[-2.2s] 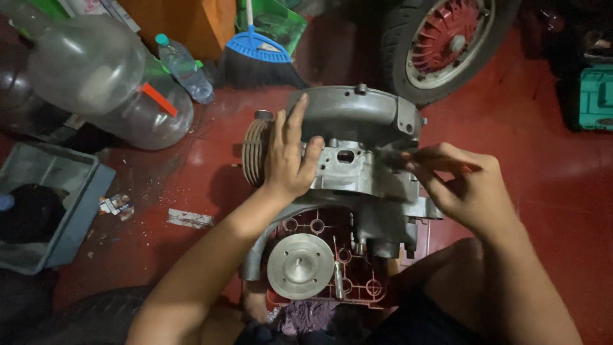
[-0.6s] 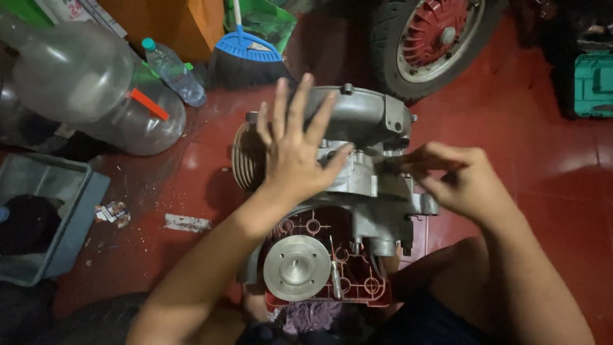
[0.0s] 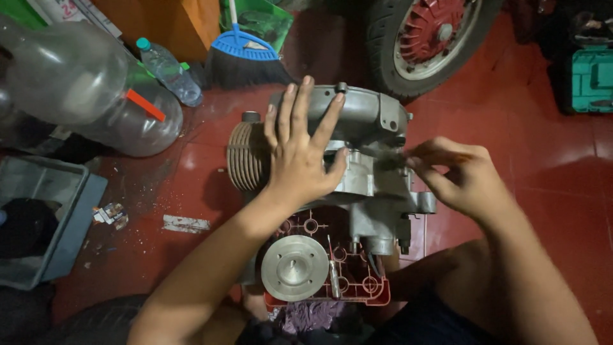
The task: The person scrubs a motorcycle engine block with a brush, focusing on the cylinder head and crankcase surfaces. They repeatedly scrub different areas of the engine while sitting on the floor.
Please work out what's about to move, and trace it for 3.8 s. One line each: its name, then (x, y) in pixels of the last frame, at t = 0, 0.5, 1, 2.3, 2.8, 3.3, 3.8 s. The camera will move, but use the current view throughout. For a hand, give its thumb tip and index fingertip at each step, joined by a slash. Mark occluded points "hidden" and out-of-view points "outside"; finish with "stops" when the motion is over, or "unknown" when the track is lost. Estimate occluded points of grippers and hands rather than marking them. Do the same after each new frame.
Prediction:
orange-handled brush: (433, 159) (436, 148) (411, 162) (361, 154) (384, 150) (416, 157) (437, 162)
left hand: (347, 150)/(340, 99) (343, 149)/(339, 99) (337, 147)/(323, 94) (294, 129)/(267, 95) (285, 130)/(268, 98) (297, 133)/(271, 100) (354, 145)/(352, 101)
right hand: (411, 166)/(411, 160) (412, 155)/(416, 158) (388, 171)/(391, 167) (366, 173)/(352, 156) (372, 165)/(368, 153) (390, 165)/(395, 164) (411, 168)/(418, 166)

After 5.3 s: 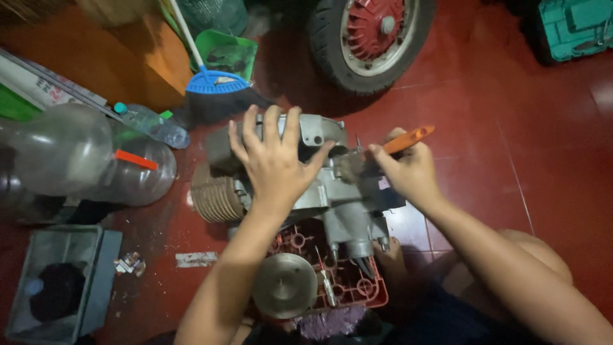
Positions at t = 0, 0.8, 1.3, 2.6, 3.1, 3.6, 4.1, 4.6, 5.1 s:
orange-handled brush: (387, 149) (392, 146) (388, 145) (389, 149) (391, 160) (394, 178) (398, 169) (375, 194) (396, 185)
left hand: (326, 143)/(295, 111) (327, 143)/(297, 111) (327, 143)/(297, 110) (327, 144)/(298, 110) (327, 144)/(297, 109) (329, 143)/(300, 106) (332, 142)/(311, 110) (331, 142)/(317, 114) (330, 142)/(319, 114)
right hand: (370, 149)/(375, 150) (376, 148)/(379, 145) (373, 149)/(374, 140) (379, 153)/(379, 148) (369, 160)/(372, 154) (380, 180)/(385, 179) (379, 172)/(383, 171) (358, 197)/(360, 192) (376, 186)/(378, 183)

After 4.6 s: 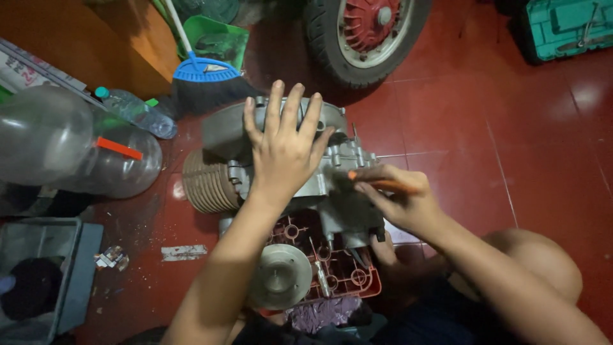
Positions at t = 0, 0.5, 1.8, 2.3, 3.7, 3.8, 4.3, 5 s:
orange-handled brush: (375, 182) (395, 173) (398, 163) (401, 156) (405, 186) (402, 179) (379, 174) (394, 178)
left hand: (332, 127)/(319, 98) (331, 128)/(321, 98) (333, 137)/(330, 101) (329, 135)/(331, 105) (322, 130)/(330, 106) (322, 130)/(330, 106) (332, 126)/(296, 86) (332, 126)/(299, 90)
right hand: (358, 184)/(360, 180) (375, 175)/(377, 172) (382, 160)/(386, 161) (385, 158)/(389, 161) (380, 187)/(384, 185) (381, 185)/(382, 179) (369, 185)/(369, 172) (376, 174)/(384, 175)

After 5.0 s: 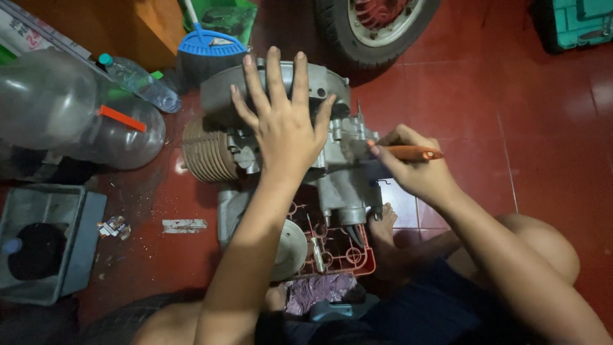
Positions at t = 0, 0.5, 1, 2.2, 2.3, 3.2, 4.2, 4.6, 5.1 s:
orange-handled brush: (395, 152) (406, 151) (384, 196) (404, 146) (394, 154) (390, 159) (403, 163) (409, 152) (403, 167)
left hand: (334, 95)/(301, 53) (335, 95)/(301, 53) (334, 94)/(300, 53) (374, 205)/(372, 198) (374, 204)/(372, 197) (365, 195)/(362, 192) (347, 193)/(348, 192) stops
right hand: (376, 148)/(384, 150) (388, 152)/(392, 150) (377, 201)/(380, 192) (381, 148)/(389, 140) (376, 153)/(387, 144) (385, 161)/(385, 156) (375, 171)/(381, 163) (381, 154)/(392, 162) (371, 163)/(378, 151)

